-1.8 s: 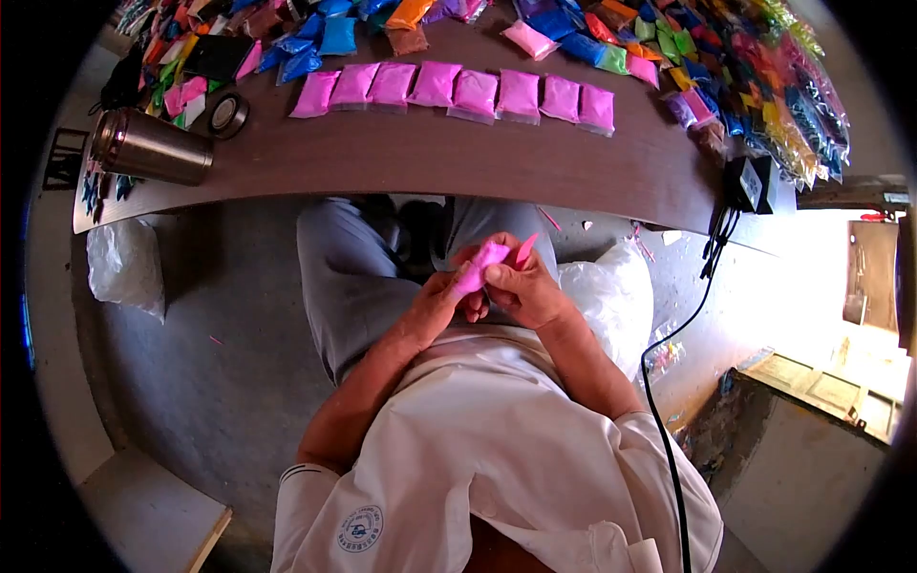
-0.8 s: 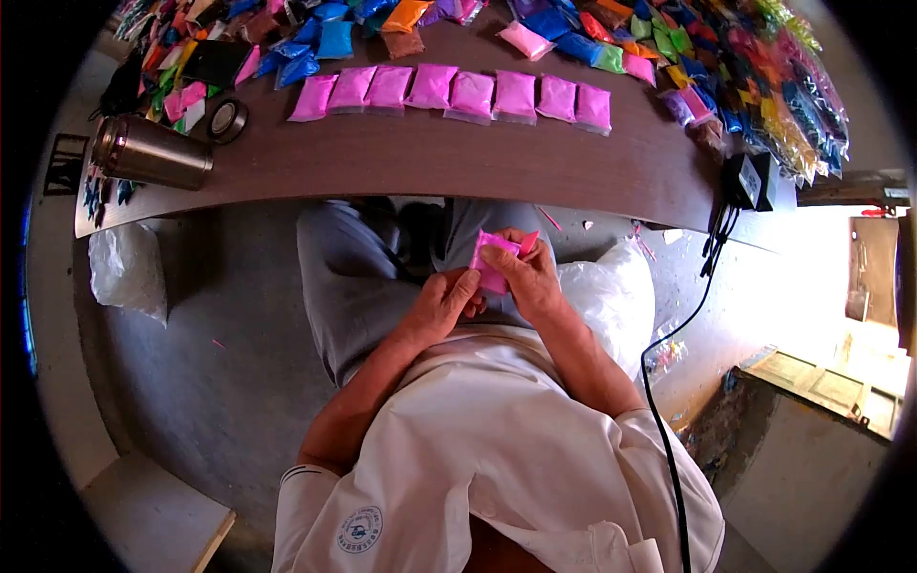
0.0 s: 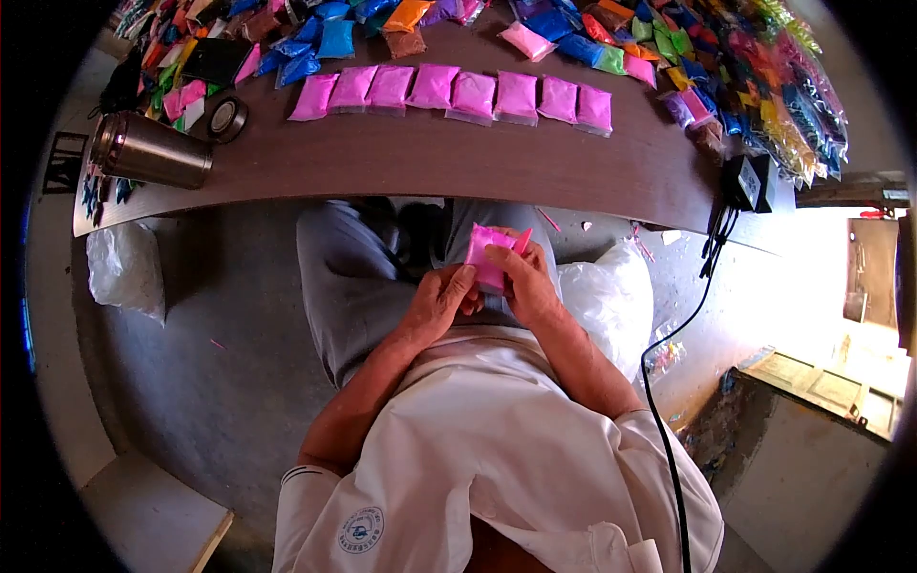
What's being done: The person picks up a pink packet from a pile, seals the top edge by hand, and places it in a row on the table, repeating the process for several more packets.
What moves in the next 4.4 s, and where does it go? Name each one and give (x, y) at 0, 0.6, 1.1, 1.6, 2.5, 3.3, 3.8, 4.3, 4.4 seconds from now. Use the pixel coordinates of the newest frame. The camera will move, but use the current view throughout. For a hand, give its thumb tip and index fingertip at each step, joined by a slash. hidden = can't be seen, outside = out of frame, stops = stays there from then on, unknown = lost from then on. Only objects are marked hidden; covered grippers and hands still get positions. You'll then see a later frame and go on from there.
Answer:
pink packet: (489, 258) (493, 260) (476, 247) (476, 246) (485, 198) (509, 187) stops
thin pink plastic tool: (521, 244) (531, 238) (515, 253) (514, 258) (582, 213) (575, 187) (570, 172) (564, 166) (563, 165)
left hand: (471, 268)/(476, 294) (477, 272)/(478, 299) (462, 265)/(467, 299) (462, 266)/(467, 301) (476, 207)/(485, 251) (505, 196)/(508, 240) (503, 203)/(495, 253) (507, 201)/(500, 247) (509, 199)/(501, 245)
right hand: (491, 248)/(487, 256) (500, 235)/(490, 235) (482, 256)/(476, 268) (483, 254)/(470, 277) (573, 213)/(556, 228) (530, 197)/(541, 197) (579, 176)/(583, 179) (538, 180)/(548, 183) (539, 174)/(551, 178)

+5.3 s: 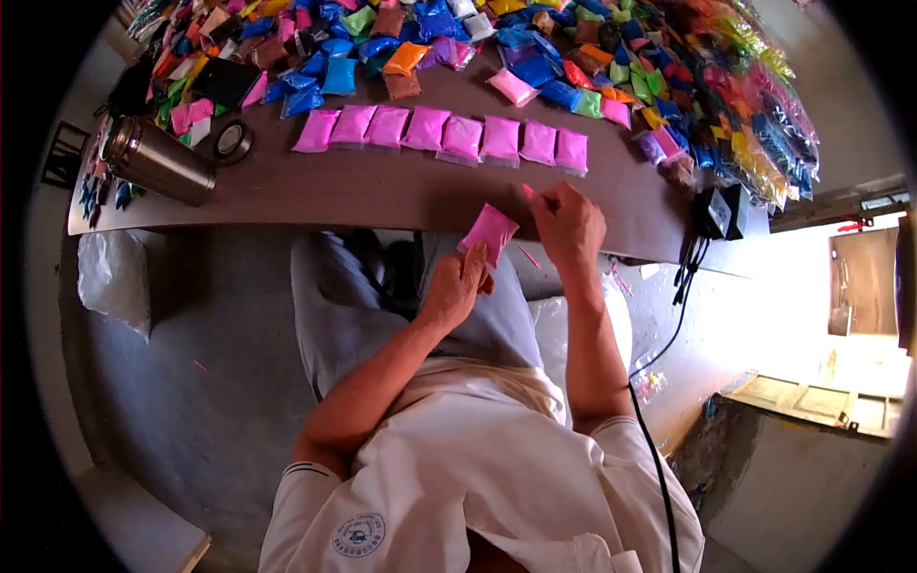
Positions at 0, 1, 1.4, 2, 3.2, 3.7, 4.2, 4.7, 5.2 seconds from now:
pink packet: (489, 233) (488, 247) (498, 221) (477, 217) (473, 221) (475, 225) (475, 230) (511, 227) (610, 167)
thin pink plastic tool: (532, 193) (504, 205) (535, 192) (525, 181) hidden (492, 207) (479, 208) (531, 207) (630, 150)
left hand: (481, 243)/(478, 287) (493, 258)/(490, 286) (490, 257)/(479, 295) (487, 228)/(492, 272) (486, 236)/(486, 280) (487, 244)/(478, 286) (492, 242)/(484, 282) (496, 251)/(482, 290) (449, 258)/(440, 292)
right hand: (534, 194)/(546, 198) (497, 213)/(515, 218) (533, 214)/(533, 211) (525, 194)/(529, 205) (499, 223)/(504, 223) (509, 211)/(519, 215) (481, 220)/(494, 201) (530, 221)/(538, 217) (627, 160)/(628, 152)

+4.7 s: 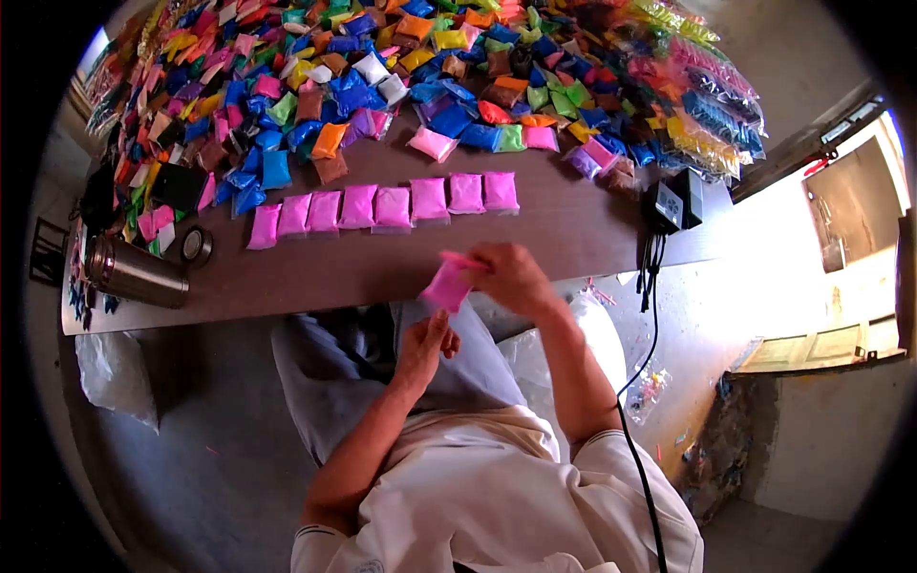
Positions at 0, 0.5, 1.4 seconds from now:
pink packet: (450, 284) (540, 197) (529, 191)
thin pink plastic tool: (464, 261) (556, 174) (521, 185)
left hand: (440, 310)/(439, 346) (404, 323)/(405, 354) (400, 318)/(403, 346)
right hand: (465, 274)/(474, 268) (554, 186)/(556, 177) (513, 187)/(522, 179)

